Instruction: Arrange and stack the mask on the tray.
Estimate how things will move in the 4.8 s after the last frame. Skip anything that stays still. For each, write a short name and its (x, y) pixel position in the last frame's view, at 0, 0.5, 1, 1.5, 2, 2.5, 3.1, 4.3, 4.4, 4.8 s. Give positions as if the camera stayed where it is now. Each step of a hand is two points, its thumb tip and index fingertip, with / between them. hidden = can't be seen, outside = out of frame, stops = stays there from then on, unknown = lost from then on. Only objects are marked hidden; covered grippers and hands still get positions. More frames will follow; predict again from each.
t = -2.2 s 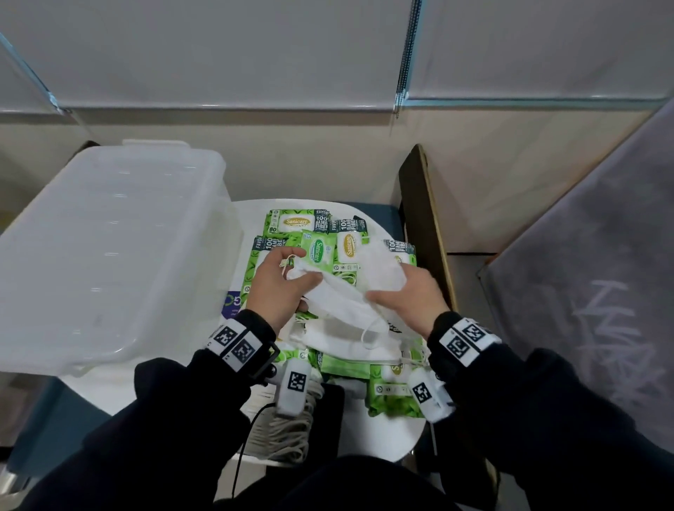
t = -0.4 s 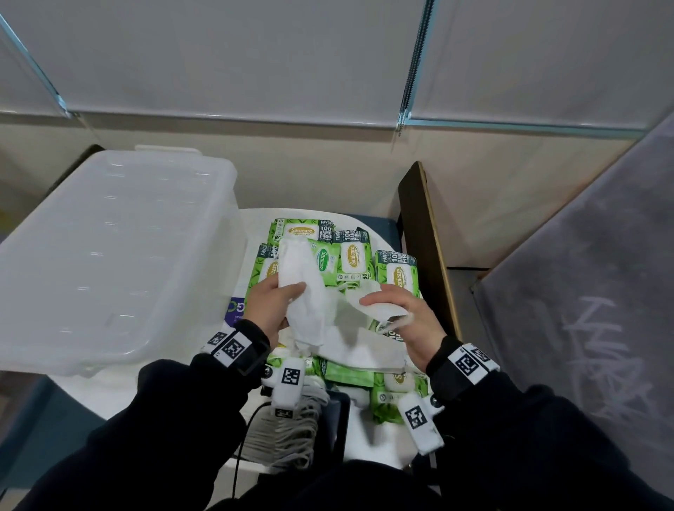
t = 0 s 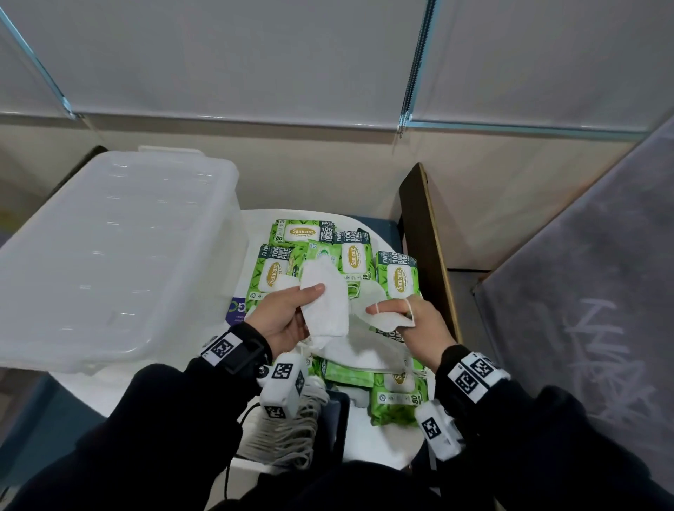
white fish-shaped mask: (324, 298) (342, 317) (314, 293) (325, 303) (347, 319) (346, 311) (358, 342) hidden hidden hidden
white fish-shaped mask: (381, 312) (376, 343) hidden hidden hidden hidden hidden hidden hidden hidden
small stack of white masks: (363, 351) (363, 351) (363, 351) (363, 351) (363, 351) (363, 351) (363, 351) (357, 328) (357, 329) (363, 325)
left hand: (321, 290)/(326, 295) (339, 311)/(343, 311) (305, 296)/(289, 274) (318, 307)/(317, 275) (293, 248)/(292, 256) (280, 276)/(268, 282) (297, 317)/(290, 318) (333, 348)/(335, 323) (337, 354)/(331, 322) (352, 349)/(346, 320)
right hand: (390, 324)/(369, 310) (375, 337)/(364, 324) (357, 333)/(356, 354) (340, 332)/(336, 320) (372, 341)/(366, 329) (439, 305)/(449, 317) (430, 342)/(427, 341) (365, 354)/(372, 329) (360, 356)/(368, 328) (359, 349)/(367, 327)

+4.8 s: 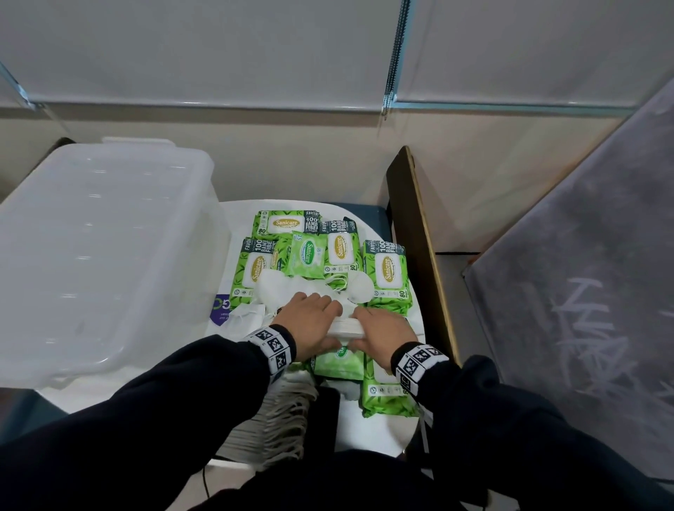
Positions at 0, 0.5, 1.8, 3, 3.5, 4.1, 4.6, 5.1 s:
small stack of white masks: (344, 328) (334, 334) (309, 271) (290, 334) (335, 316) (328, 358) (196, 338) (174, 354)
large stack of white masks: (269, 422) (269, 422) (269, 422) (269, 422) (269, 422) (269, 422) (255, 420) (245, 407)
left hand: (340, 343)/(333, 314) (327, 339)/(325, 325) (317, 274)/(315, 252) (251, 298)/(246, 307) (309, 318)/(304, 327) (315, 373)/(327, 339) (233, 355)/(226, 316) (214, 372)/(205, 340)
right hand: (347, 343)/(355, 319) (399, 297)/(399, 301) (385, 213)/(387, 231) (391, 312)/(394, 302) (361, 291)/(359, 277) (337, 302)/(333, 292) (236, 429)/(270, 356) (230, 464)/(259, 386)

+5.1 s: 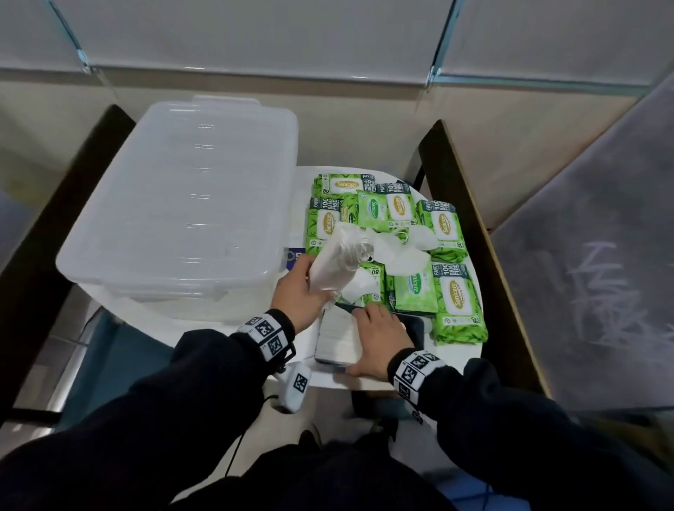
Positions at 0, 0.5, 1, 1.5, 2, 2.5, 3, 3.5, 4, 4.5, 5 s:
small stack of white masks: (337, 260) (358, 277) (374, 297) (371, 291) (388, 312) (380, 320) (371, 324) hidden hidden hidden hidden
dark rectangular tray: (369, 339) (369, 339) (369, 339) (369, 339) (369, 339) (369, 339) (365, 350) (364, 352) (364, 357) (371, 366) (371, 366)
large stack of white masks: (339, 336) (341, 340) (343, 347) (341, 349) (340, 354) (357, 356) (356, 355) (354, 358) (351, 360) (363, 370) (363, 370)
white cone-fold mask: (359, 284) (359, 284) (359, 284) (359, 284) (359, 284) (359, 284) (359, 284) (359, 284) (359, 284) (359, 284) (344, 283)
left hand: (334, 294)/(323, 268) (350, 305)/(346, 274) (355, 314)/(359, 291) (352, 317)/(354, 290) (375, 318)/(369, 305) (372, 324)/(375, 298) (351, 321)/(342, 328) (353, 328)/(325, 338) (342, 322)/(332, 331) (330, 284)/(339, 285) (334, 294)/(331, 263)
right hand: (345, 374)/(357, 314) (344, 372)/(347, 317) (346, 373)/(350, 323) (345, 378)/(342, 324) (348, 380)/(350, 331) (387, 319)/(384, 313) (403, 323)/(396, 324) (397, 320)/(398, 330) (399, 332)/(404, 336) (393, 302)/(401, 310) (363, 279)/(365, 268)

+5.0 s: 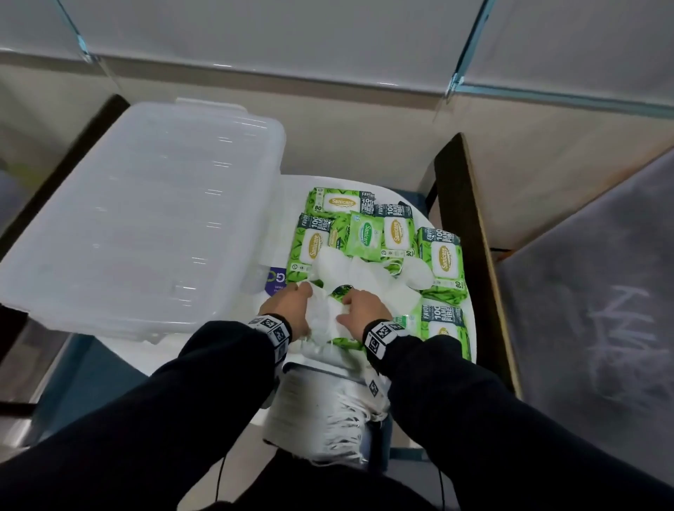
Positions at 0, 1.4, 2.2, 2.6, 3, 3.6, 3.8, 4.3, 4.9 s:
white cone-fold mask: (323, 313) (358, 312) (352, 395) (401, 381) (443, 330) (456, 332) (452, 324) (434, 333) (440, 339)
left hand: (305, 330)/(308, 293) (340, 283)/(343, 288) (365, 344)/(368, 331) (399, 343)/(396, 328) (407, 280)/(400, 280) (430, 330)/(418, 328) (420, 304)/(401, 281) (415, 311)/(408, 303) (414, 314)/(402, 312)
right hand: (341, 316)/(346, 301) (382, 298)/(388, 276) (382, 360)/(391, 354) (410, 351)/(419, 347) (438, 326)/(430, 321) (433, 330)/(425, 311) (436, 327)/(427, 302) (427, 328)/(426, 316) (432, 326)/(435, 324)

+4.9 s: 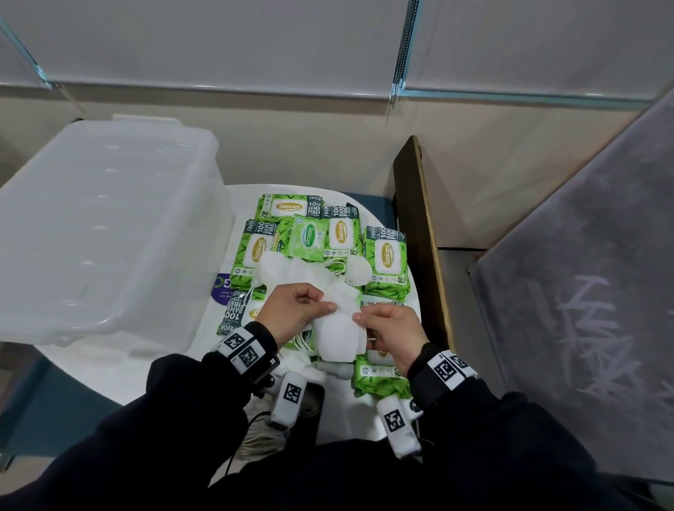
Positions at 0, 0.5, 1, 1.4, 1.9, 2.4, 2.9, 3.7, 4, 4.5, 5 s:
white cone-fold mask: (339, 327) (337, 328) (339, 327) (338, 329) (341, 335) (344, 337) (345, 349) stops
white cone-fold mask: (356, 274) (356, 274) (356, 274) (356, 274) (356, 274) (356, 274) (353, 279) (342, 268) (329, 282) (286, 294) (271, 304)
left hand: (334, 307)/(320, 306) (334, 309)/(319, 306) (336, 308)/(319, 305) (337, 311)/(321, 309) (321, 329)/(314, 325) (320, 309)/(309, 311) (329, 304)/(330, 303) (333, 261)/(341, 261) (316, 270)/(312, 266) (274, 281)/(254, 284) (256, 277)/(251, 285)
right hand: (353, 318)/(356, 317) (352, 318)/(353, 318) (355, 317)/(355, 317) (355, 318)/(357, 318) (364, 335)/(368, 333) (370, 334)/(375, 334) (366, 267)/(375, 278) (349, 271)/(358, 270) (333, 284)/(329, 278) (293, 291)/(297, 290) (278, 297)/(284, 296)

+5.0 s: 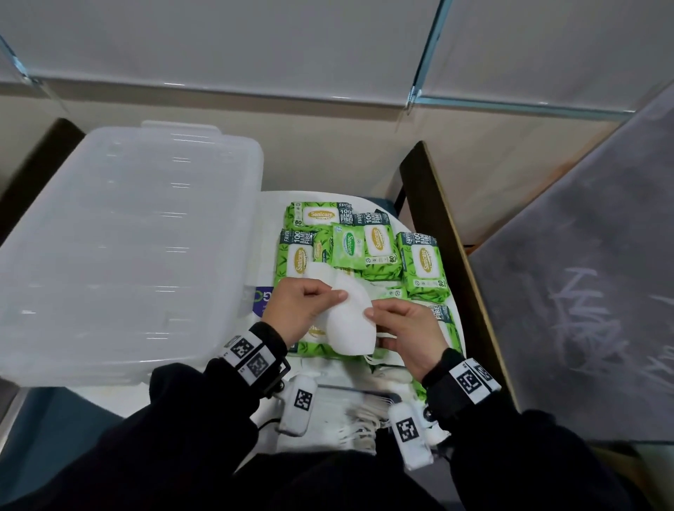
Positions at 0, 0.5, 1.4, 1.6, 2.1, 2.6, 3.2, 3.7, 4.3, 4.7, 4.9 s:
white cone-fold mask: (351, 319) (362, 323) (449, 314) (460, 314) (460, 331) (491, 328) (485, 318) (468, 353) (464, 350) (458, 345) (456, 344)
left hand: (343, 294)/(338, 302) (350, 294)/(348, 305) (395, 294)/(383, 316) (403, 315)/(395, 310) (388, 331)/(380, 329) (420, 321)/(411, 318) (401, 303)/(393, 302) (387, 351)/(381, 352) (390, 348)/(381, 350) (383, 346)/(378, 343) (381, 345)/(374, 344)
right hand: (366, 312)/(368, 311) (375, 313)/(375, 316) (415, 317)/(418, 315) (424, 318)/(431, 315) (439, 332)/(437, 329) (439, 320)/(436, 314) (437, 310)/(435, 305) (433, 348)/(434, 339) (433, 343)/(435, 340) (430, 339)/(434, 337) (429, 336)/(431, 335)

